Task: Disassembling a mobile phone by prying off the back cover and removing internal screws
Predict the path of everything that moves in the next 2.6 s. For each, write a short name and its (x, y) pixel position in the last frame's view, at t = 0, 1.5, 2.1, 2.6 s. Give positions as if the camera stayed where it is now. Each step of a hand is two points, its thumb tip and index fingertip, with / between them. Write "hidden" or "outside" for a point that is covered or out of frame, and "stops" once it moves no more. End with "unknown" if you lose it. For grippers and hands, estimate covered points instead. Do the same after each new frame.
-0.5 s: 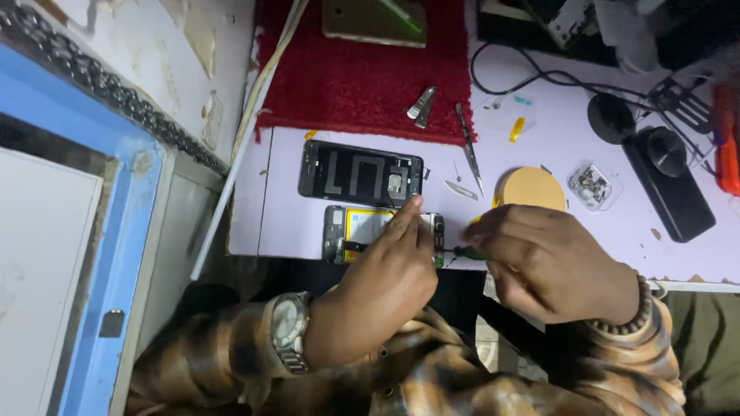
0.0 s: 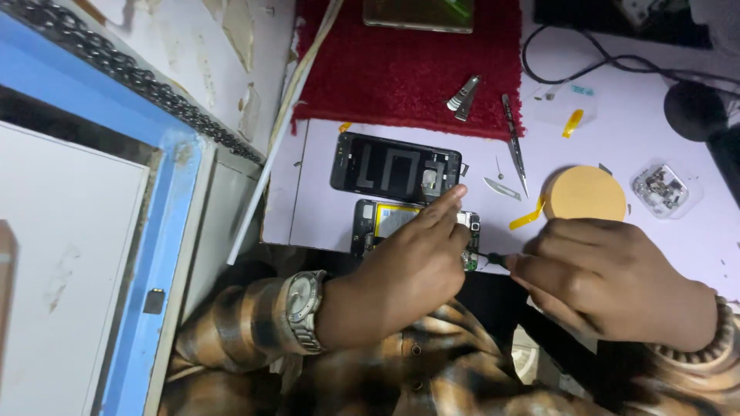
green-handled screwdriver: (502, 260) (526, 247) (550, 238) (509, 243)
left hand: (445, 256)/(445, 265) (449, 243)/(449, 248) (393, 184)/(397, 196) (369, 163)/(392, 171)
right hand: (520, 284)/(511, 262) (538, 259)/(534, 245) (581, 244)/(600, 223) (517, 242)/(514, 227)

